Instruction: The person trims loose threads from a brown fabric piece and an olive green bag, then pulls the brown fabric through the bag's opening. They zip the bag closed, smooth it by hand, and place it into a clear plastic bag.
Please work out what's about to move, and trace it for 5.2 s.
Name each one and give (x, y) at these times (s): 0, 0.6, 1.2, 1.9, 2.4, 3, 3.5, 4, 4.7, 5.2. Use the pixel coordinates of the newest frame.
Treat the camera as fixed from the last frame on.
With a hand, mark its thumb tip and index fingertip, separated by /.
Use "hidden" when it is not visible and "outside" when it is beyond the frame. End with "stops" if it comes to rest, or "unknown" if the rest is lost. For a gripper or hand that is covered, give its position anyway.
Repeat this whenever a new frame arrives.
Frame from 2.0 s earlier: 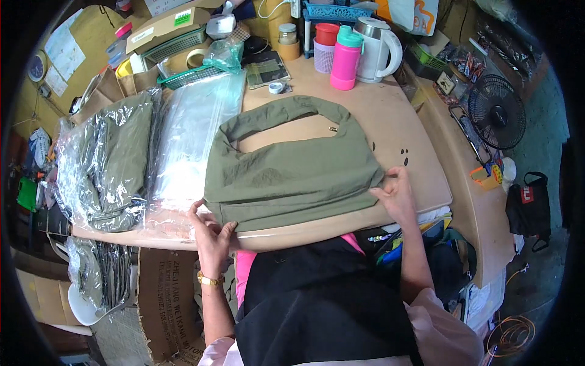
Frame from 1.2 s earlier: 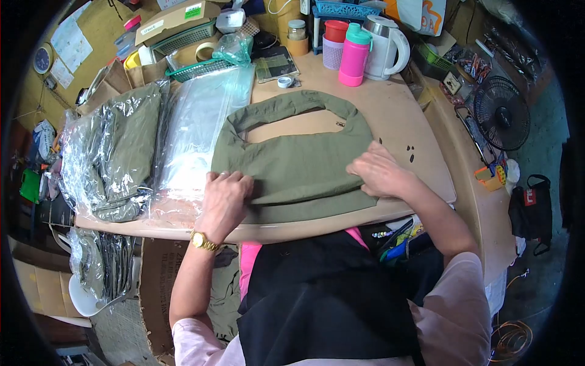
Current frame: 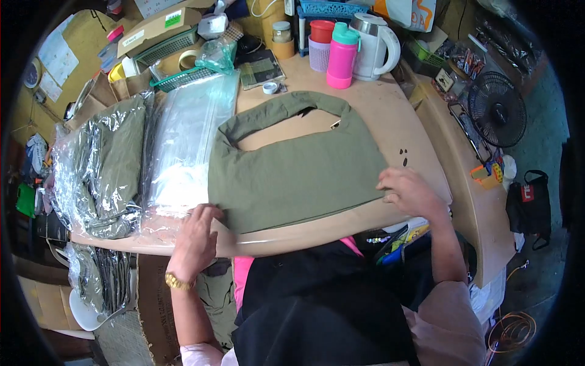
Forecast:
olive green fabric shoulder bag: (298, 181) (302, 187) (306, 194) (304, 193) (311, 189) (313, 197) (294, 189) (290, 193) (302, 199) (309, 192)

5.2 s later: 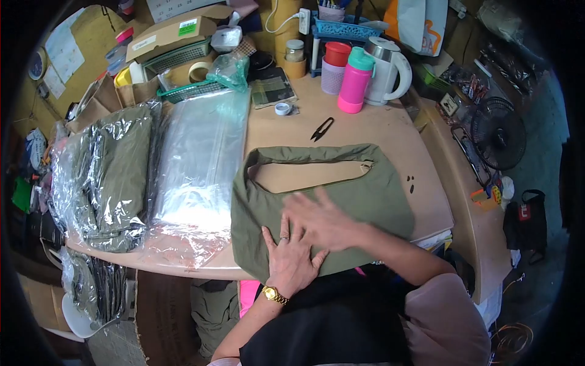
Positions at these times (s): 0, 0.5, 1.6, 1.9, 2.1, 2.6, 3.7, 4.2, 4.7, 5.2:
olive green fabric shoulder bag: (324, 220) (317, 222) (308, 227) (311, 219) (316, 217) (314, 220) (321, 213) (315, 215) (312, 215) (315, 219)
left hand: (327, 249)/(313, 221) (331, 237)/(316, 205) (278, 219)/(282, 198) (303, 225)/(285, 192) (282, 206)/(267, 172) (225, 183)/(221, 177) (249, 255)/(254, 243) (306, 239)/(287, 208) (283, 189)/(280, 167) (276, 220)/(279, 193)
right hand: (301, 229)/(292, 197) (344, 213)/(343, 181) (328, 194)/(326, 189) (325, 217)/(320, 191) (363, 169)/(371, 146) (375, 173)/(378, 160) (396, 216)/(395, 213) (352, 227)/(357, 192) (333, 176)/(330, 161) (338, 185)/(332, 183)

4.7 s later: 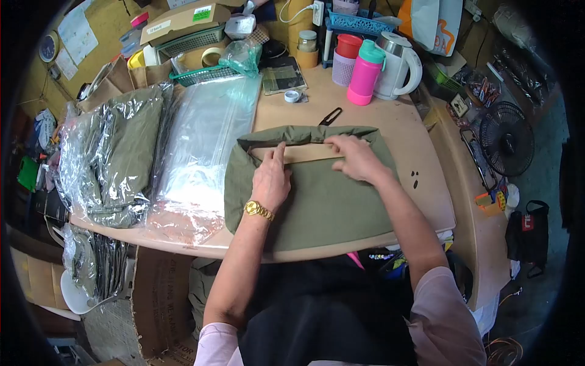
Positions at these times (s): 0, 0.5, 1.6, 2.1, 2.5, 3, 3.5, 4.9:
olive green fabric shoulder bag: (313, 201) (316, 206) (321, 192) stops
clear plastic bag: hidden hidden (193, 162) (177, 163) (189, 159) (194, 155) (194, 159) (190, 156)
left hand: (285, 172)/(284, 151) (277, 202)/(281, 176) (176, 218)/(167, 207) (188, 192)/(178, 171) (196, 176)/(189, 167) (203, 175)/(188, 155) (179, 172)/(178, 173) (169, 184)/(170, 177)
right hand: (336, 163)/(334, 148) (341, 173)/(335, 170) (238, 208)/(232, 177) (177, 210)/(178, 205) (188, 260)/(185, 254) (200, 231)/(194, 219) (197, 226)/(190, 203) (183, 171)/(187, 170)

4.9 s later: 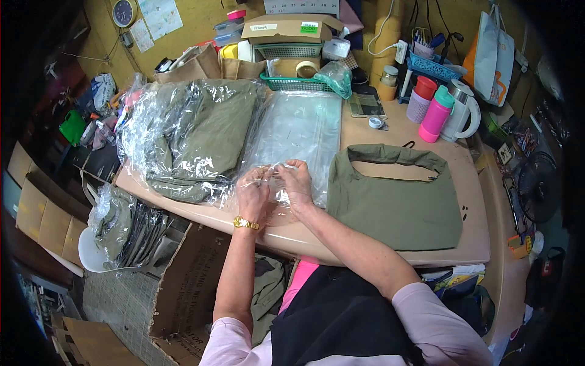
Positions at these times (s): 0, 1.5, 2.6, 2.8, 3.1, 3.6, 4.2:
clear plastic bag: (292, 151) (290, 151) (290, 154) (244, 202) (146, 291) (261, 279) (400, 241)
left hand: (268, 170)/(269, 165) (247, 186)/(249, 181) (247, 206)/(246, 215) (167, 247)/(173, 248) (79, 337)/(72, 335) (360, 269)/(346, 268) (362, 197)/(353, 193)
right hand: (280, 163)/(283, 163) (256, 193)/(267, 159) (255, 179)/(257, 154) (253, 182)/(257, 156) (254, 194)/(255, 166) (335, 234)/(329, 239) (456, 199)/(457, 197)

